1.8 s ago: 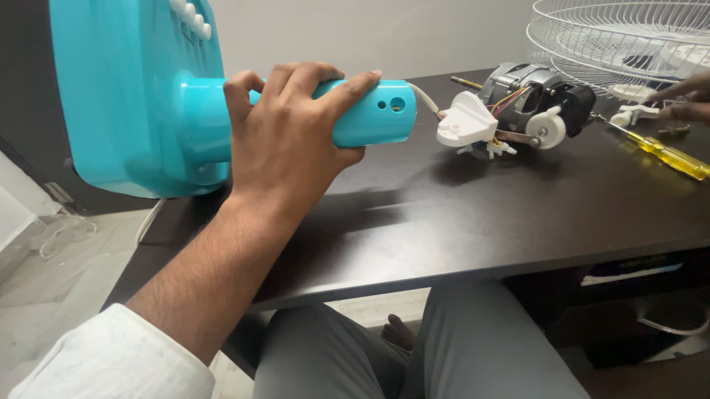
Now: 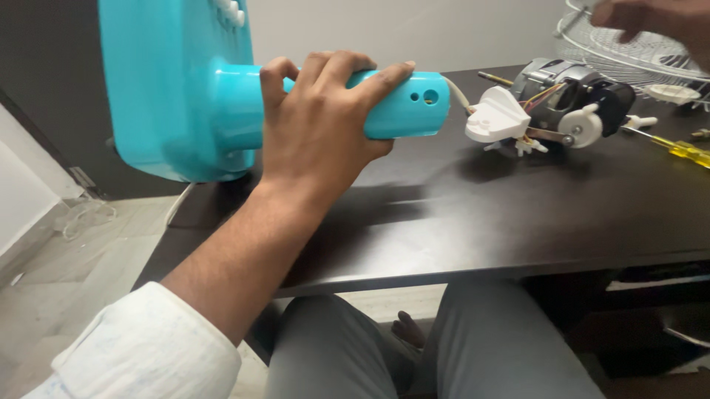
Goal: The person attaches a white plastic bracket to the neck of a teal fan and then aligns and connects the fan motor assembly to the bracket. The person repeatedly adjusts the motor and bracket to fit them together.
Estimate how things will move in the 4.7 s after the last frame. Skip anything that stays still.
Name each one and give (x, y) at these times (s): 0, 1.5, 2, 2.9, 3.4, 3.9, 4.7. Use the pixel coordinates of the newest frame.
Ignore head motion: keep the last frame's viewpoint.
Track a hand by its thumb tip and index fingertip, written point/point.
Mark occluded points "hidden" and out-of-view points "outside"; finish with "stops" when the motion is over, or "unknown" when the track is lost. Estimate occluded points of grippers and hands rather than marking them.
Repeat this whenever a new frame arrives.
white wing knob screw: (579, 13) (428, 91) (427, 93) (427, 87) (424, 94) (428, 96) (422, 96)
left hand: (380, 136)/(408, 68) (400, 138)/(410, 65) (400, 143)/(409, 64) (395, 142)/(380, 46) (394, 141)/(377, 34) (398, 143)/(381, 52) (396, 128)/(387, 62)
right hand: (592, 29)/(593, 15) (434, 132)/(464, 61) (445, 136)/(448, 92) (471, 115)/(492, 83) (441, 152)/(457, 70) (444, 127)/(464, 76) (623, 84)/(638, 81)

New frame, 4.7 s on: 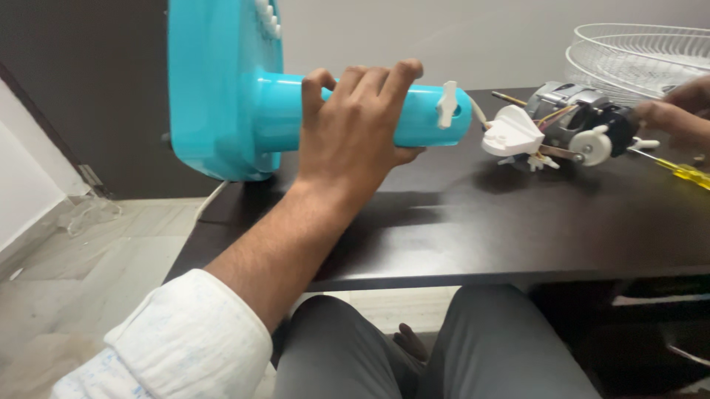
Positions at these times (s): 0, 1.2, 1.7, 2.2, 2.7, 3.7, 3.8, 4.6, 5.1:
metal bolt: hidden (709, 80) (516, 135) (507, 151) (506, 158) (495, 161) (490, 161) (435, 164) (439, 170)
right hand: (631, 105)/(645, 103) (704, 92)/(699, 83) (529, 127)/(531, 170) (525, 134)/(514, 174) (516, 144)/(511, 180) (494, 173)/(506, 195) (494, 168)/(501, 197) (443, 178)/(448, 182) (450, 168)/(456, 187)

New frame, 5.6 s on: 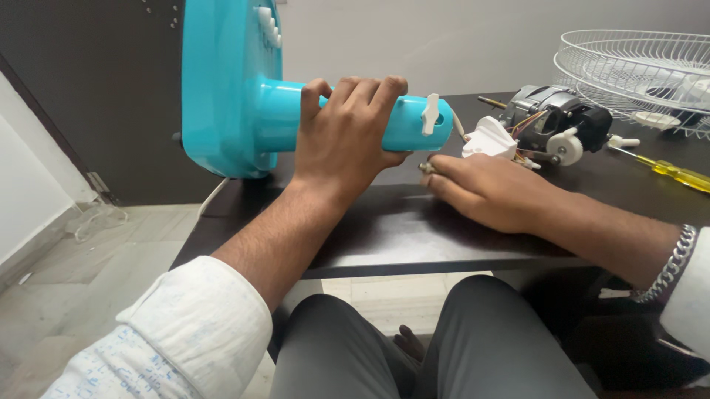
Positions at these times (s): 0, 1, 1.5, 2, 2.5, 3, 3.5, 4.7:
metal bolt: (427, 167) (426, 168) (431, 175) (436, 173) (436, 171) (438, 175) (444, 166) (643, 45)
small metal nut: (426, 167) (425, 168) (427, 175) (425, 173) (425, 171) hidden hidden (642, 172)
right hand: (435, 177)/(449, 187) (431, 173)/(444, 188) (429, 174)/(451, 192) (425, 189)/(455, 191) (424, 186)/(449, 186) (421, 184)/(446, 189) (424, 209)/(444, 188) (586, 76)/(620, 83)

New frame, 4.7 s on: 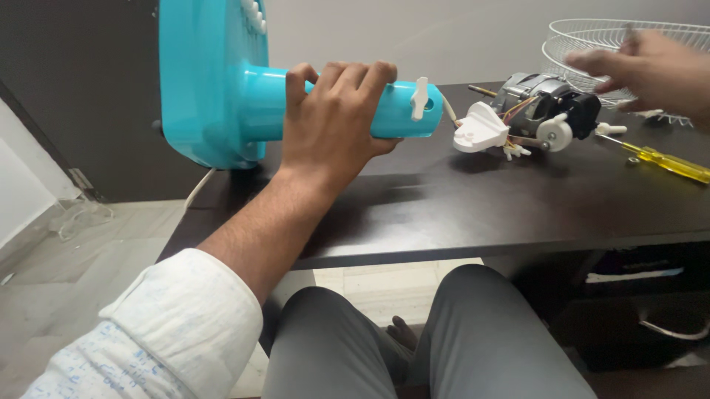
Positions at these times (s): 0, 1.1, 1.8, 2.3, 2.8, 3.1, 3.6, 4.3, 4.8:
fan motor with white bracket: (532, 111) (525, 110) (516, 116) (526, 75) (518, 80) (515, 88) (517, 86) (514, 90) (504, 95)
metal bolt: (630, 33) (588, 60) (559, 72) (607, 51) (595, 64) (590, 73) (589, 74) (592, 67) (579, 71)
left hand: (391, 130)/(387, 78) (391, 134)/(399, 83) (391, 133)/(398, 84) (393, 134)/(396, 77) (394, 129)/(394, 69) (392, 128)/(400, 67) (389, 131)/(404, 62) (388, 130)/(405, 69) (414, 140)/(407, 79)
right hand: (575, 65)/(607, 72) (556, 72)/(564, 87) (515, 88)/(525, 116) (545, 47)/(546, 56) (539, 55)/(553, 60) (532, 63)/(549, 70) (532, 63)/(544, 68) (524, 73)/(555, 59) (515, 76)/(536, 73)

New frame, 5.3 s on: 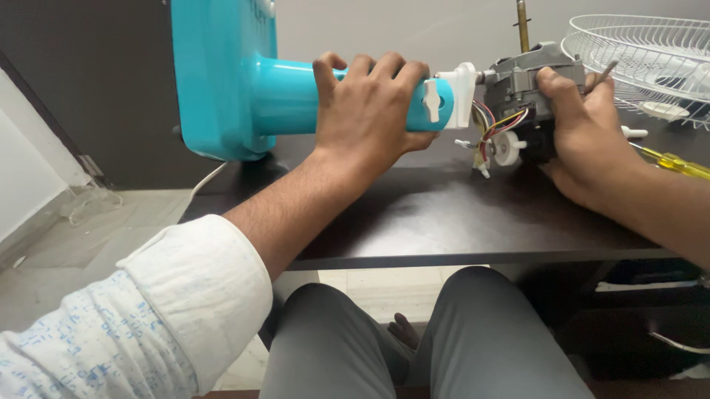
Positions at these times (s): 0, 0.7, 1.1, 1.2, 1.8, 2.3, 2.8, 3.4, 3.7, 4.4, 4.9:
teal fan base with neck: (259, 91) (255, 90) (257, 86) (256, 86) (251, 89) (245, 93) (243, 93) (247, 93) (249, 93) stops
fan motor with white bracket: (522, 96) (523, 96) (522, 104) (525, 103) (522, 102) (521, 103) (499, 140) stops
metal bolt: (603, 74) (602, 76) (595, 78) (600, 76) (591, 78) (586, 90) (629, 17) (439, 92) (439, 103) (425, 97) (428, 100)
left hand: (426, 133)/(418, 79) (419, 141)/(413, 79) (414, 147)/(412, 85) (415, 146)/(411, 86) (414, 145)/(409, 87) (421, 142)/(407, 84) (422, 141)/(405, 82) (414, 135)/(405, 82) (412, 134)/(403, 84) (412, 134)/(409, 79) (413, 133)/(407, 86)
right hand: (541, 77)/(551, 77) (543, 70)/(539, 73) (537, 79)/(567, 84) (537, 81)/(572, 83) (545, 76)/(593, 87) (539, 84)/(595, 97) (637, 27)/(601, 68) (450, 105)/(455, 87) (444, 109)/(448, 93) (436, 105)/(428, 91) (437, 104)/(437, 92)

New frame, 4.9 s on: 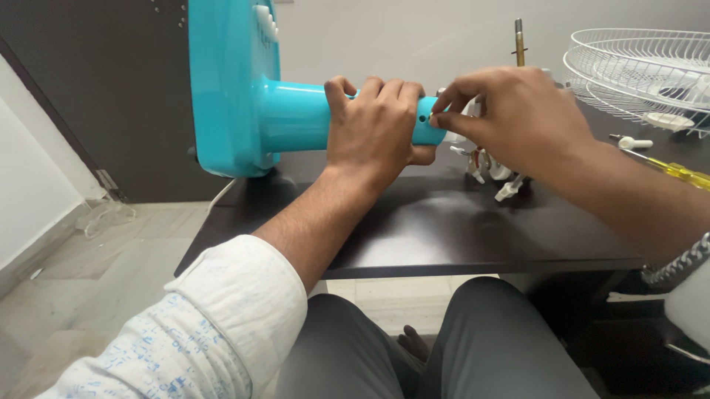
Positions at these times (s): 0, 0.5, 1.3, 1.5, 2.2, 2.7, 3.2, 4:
white wing knob screw: (508, 191) (508, 191) (539, 204) (535, 176) hidden hidden hidden (465, 157)
left hand: (418, 149)/(412, 105) (419, 153)/(412, 108) (423, 152)/(416, 106) (422, 155)/(415, 108) (427, 158)/(415, 108) (426, 155)/(420, 105) (426, 160)/(419, 102) (430, 167)/(424, 103)
right hand: (441, 122)/(441, 110) (468, 114)/(463, 99) (529, 217)/(529, 197) (540, 188)/(543, 173) (453, 189)/(444, 176) (383, 230)/(381, 190) (339, 223)/(335, 221) (472, 133)/(457, 131)

